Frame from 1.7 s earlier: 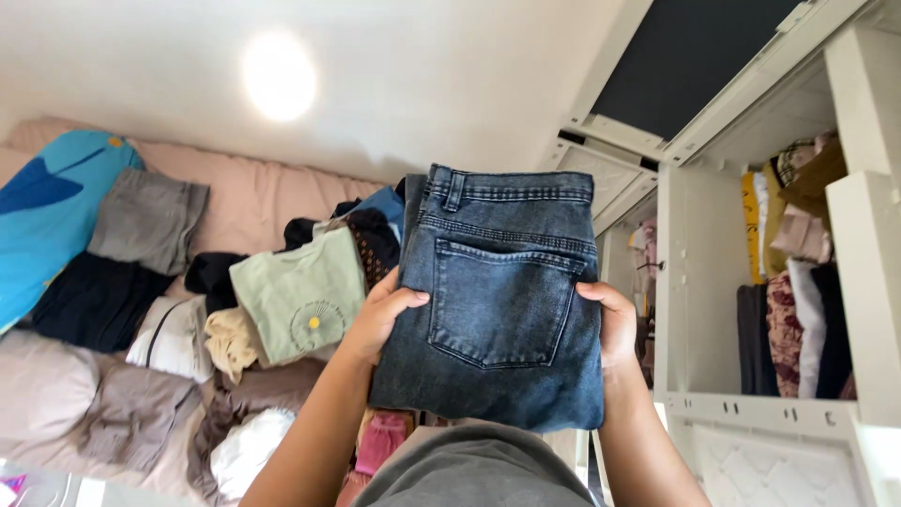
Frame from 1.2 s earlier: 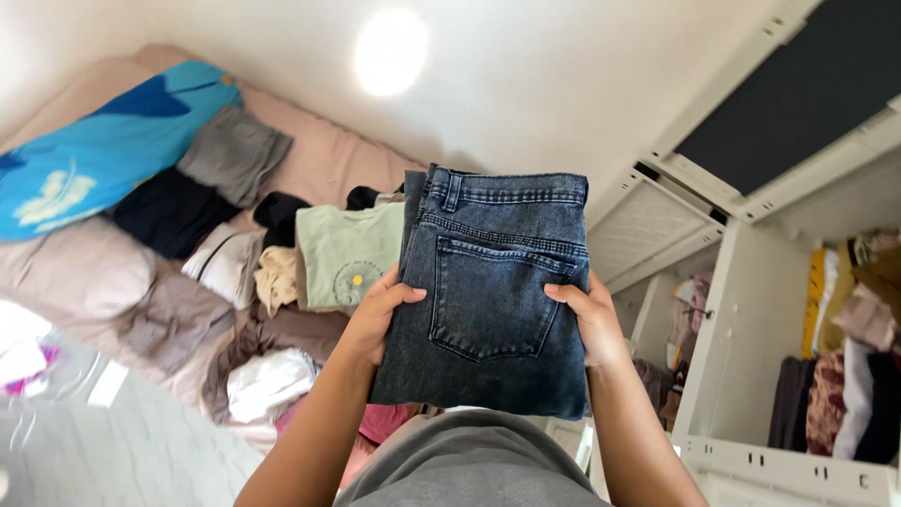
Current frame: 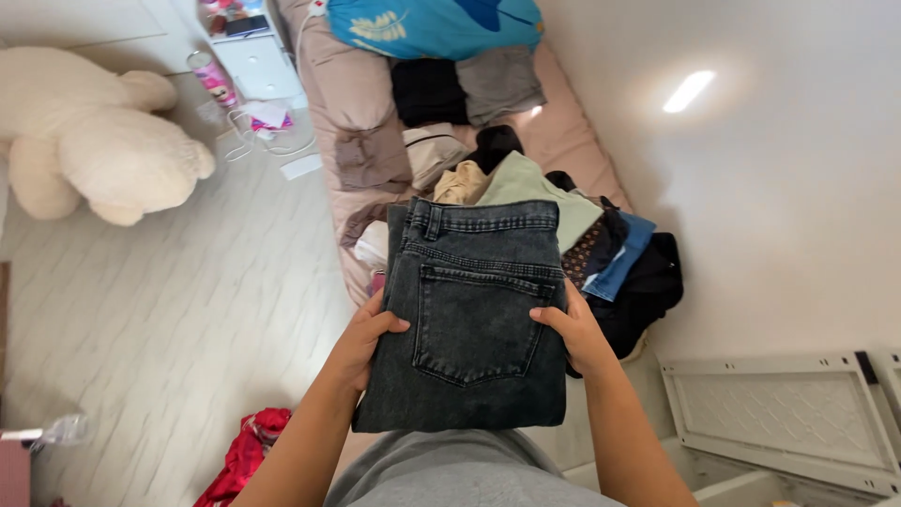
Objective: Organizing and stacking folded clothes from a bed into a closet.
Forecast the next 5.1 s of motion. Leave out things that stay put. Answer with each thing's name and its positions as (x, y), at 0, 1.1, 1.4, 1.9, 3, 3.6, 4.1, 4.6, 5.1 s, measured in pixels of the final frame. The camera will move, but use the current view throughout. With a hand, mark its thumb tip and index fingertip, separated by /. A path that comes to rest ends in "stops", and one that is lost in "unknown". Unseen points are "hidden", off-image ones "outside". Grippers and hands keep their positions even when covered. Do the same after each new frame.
folded dark denim jeans: (469, 315) (236, 251) (208, 234) (216, 136) outside outside outside outside outside
left hand: (402, 327)/(414, 286) (170, 286)/(188, 247) (147, 266)/(167, 231) (151, 152)/(165, 132) (142, 0)/outside outside outside outside outside
right hand: (538, 313)/(533, 271) (299, 247)/(305, 199) (267, 215)/(271, 171) (276, 128)/(283, 99) (235, 21)/outside (300, 5)/outside (349, 2)/(378, 8) outside (437, 17)/(456, 20)

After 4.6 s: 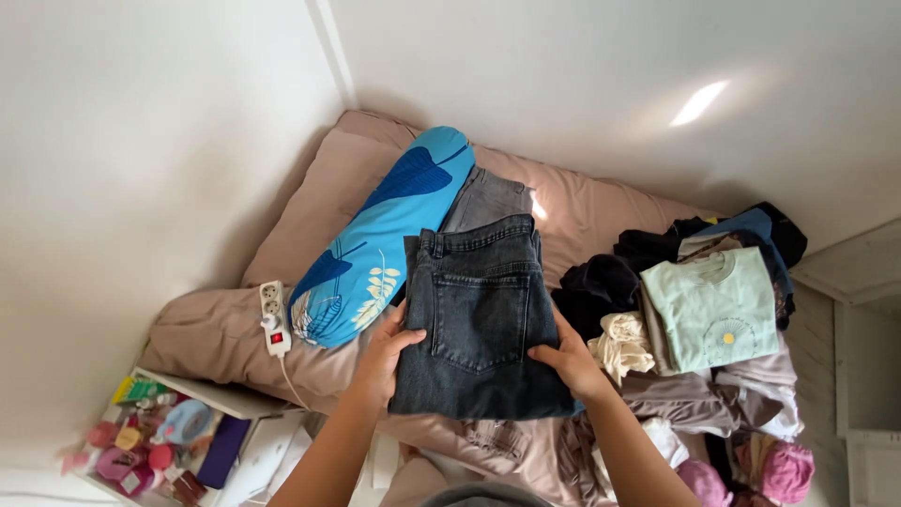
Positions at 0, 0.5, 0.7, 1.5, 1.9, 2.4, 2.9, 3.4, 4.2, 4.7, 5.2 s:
folded dark denim jeans: (479, 321) (481, 262) (484, 251) (510, 206) (512, 195) (486, 225) stops
left hand: (422, 337)/(419, 295) (440, 264)/(448, 239) (446, 255)/(452, 229) (478, 217)/(483, 191) (482, 210)/(479, 184) (483, 254)/(478, 231) (466, 284)/(467, 257) (448, 319)/(451, 292) (538, 457)/(552, 410) outside outside
right hand: (531, 355)/(529, 294) (519, 278)/(524, 259) (514, 275)/(524, 245) (533, 233)/(543, 212) (533, 213)/(543, 189) (522, 258)/(533, 239) (512, 292)/(524, 264) (509, 343)/(531, 309) outside outside outside

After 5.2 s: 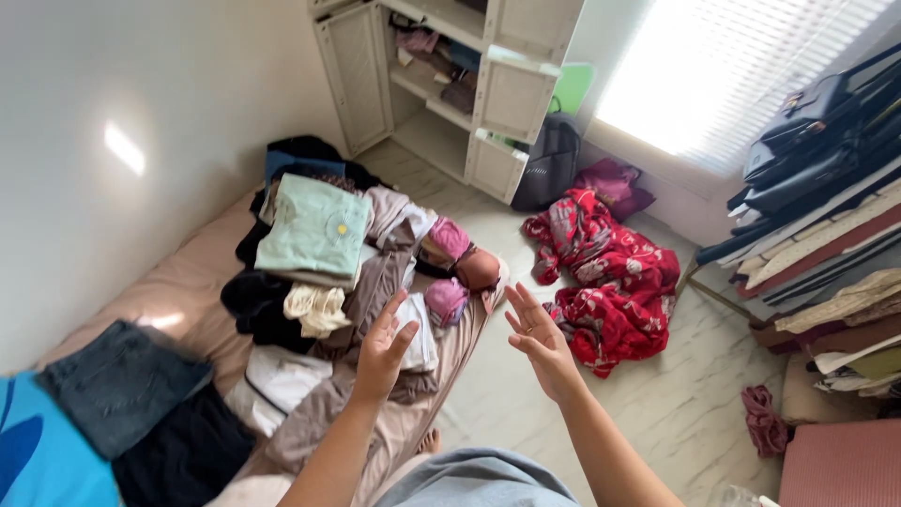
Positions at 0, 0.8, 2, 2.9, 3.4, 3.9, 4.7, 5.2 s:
left hand: (413, 325)/(404, 293) (466, 231)/(459, 207) (489, 106)/(473, 94) (456, 61)/(435, 56) (462, 38)/(439, 34) (433, 25)/(413, 21) outside outside
right hand: (511, 336)/(518, 283) (547, 249)/(560, 205) (567, 115)/(567, 88) (509, 32)/(494, 15) (508, 6)/outside outside outside outside

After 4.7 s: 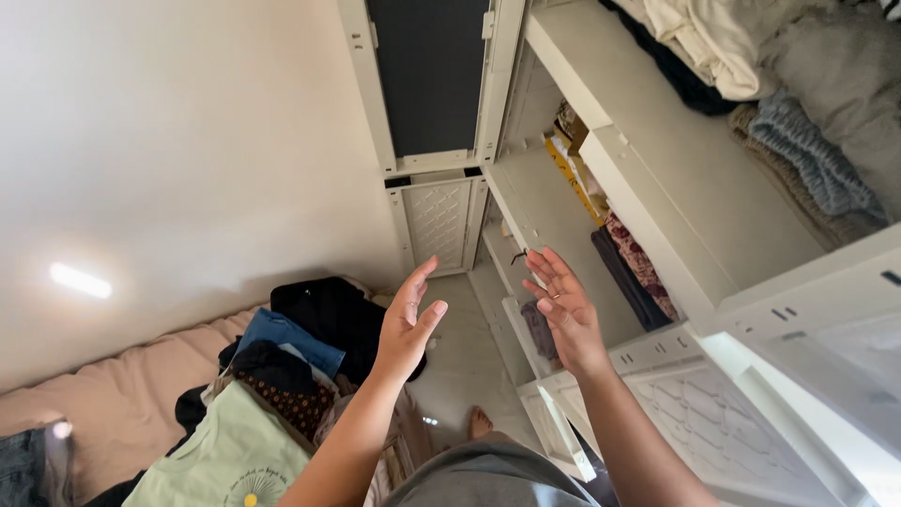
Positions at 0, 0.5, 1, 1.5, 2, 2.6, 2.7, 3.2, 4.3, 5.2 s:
folded cream jeans: (711, 31) (711, 31) (711, 31) (711, 31) (711, 31) (682, 43) (683, 34) (672, 55) (611, 120) (504, 168)
left hand: (442, 305)/(433, 264) (476, 241)/(468, 206) (491, 176)/(493, 136) (560, 84)/(572, 40) (610, 47)/(614, 23) (610, 51)/(619, 35) (611, 49)/(620, 33) (616, 21)/(619, 53) (589, 43)/(597, 43) (474, 102)/(479, 102)
right hand: (540, 303)/(543, 249) (546, 233)/(540, 199) (533, 183)/(546, 151) (583, 76)/(609, 33) (665, 93)/(700, 47) (678, 101)/(713, 64) (684, 82)/(714, 58) (646, 82)/(654, 73) (692, 78)/(761, 72) (548, 105)/(615, 48)

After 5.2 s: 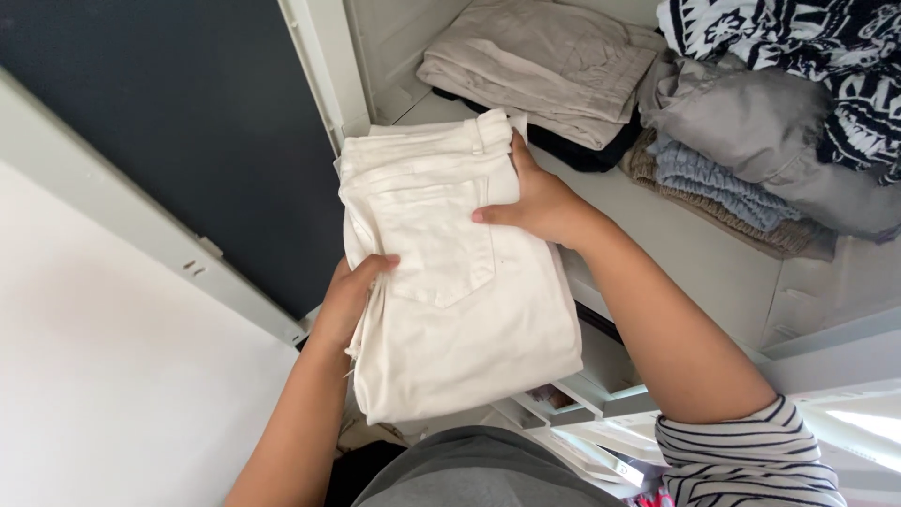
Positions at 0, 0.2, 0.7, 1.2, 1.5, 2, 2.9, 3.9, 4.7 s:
folded cream jeans: (453, 268) (457, 296) (423, 404) outside outside outside outside outside hidden
left hand: (391, 259)/(396, 241) (392, 297)/(387, 275) (363, 433)/(348, 396) outside outside outside outside outside unknown
right hand: (474, 221)/(512, 127) (469, 255)/(503, 148) (461, 344)/(470, 256) outside/(343, 466) outside outside outside outside outside

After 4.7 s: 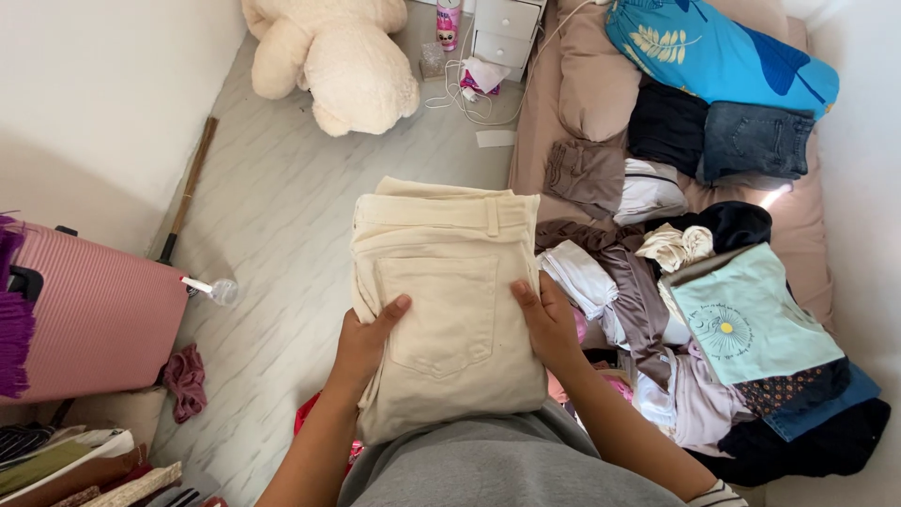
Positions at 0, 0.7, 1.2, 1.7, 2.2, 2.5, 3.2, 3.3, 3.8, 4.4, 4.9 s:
folded cream jeans: (448, 310) (477, 197) (485, 99) (498, 21) outside outside outside outside outside (699, 28) (736, 116)
left hand: (404, 298)/(409, 296) (441, 174)/(442, 189) (453, 63)/(456, 85) outside/(477, 13) outside outside outside outside outside (680, 2)/(666, 26) (707, 94)/(718, 97)
right hand: (517, 284)/(508, 286) (540, 173)/(531, 176) (540, 95)/(539, 97) (549, 17)/(551, 30) outside/(576, 10) outside outside outside outside (700, 36)/(696, 54) (723, 125)/(721, 139)

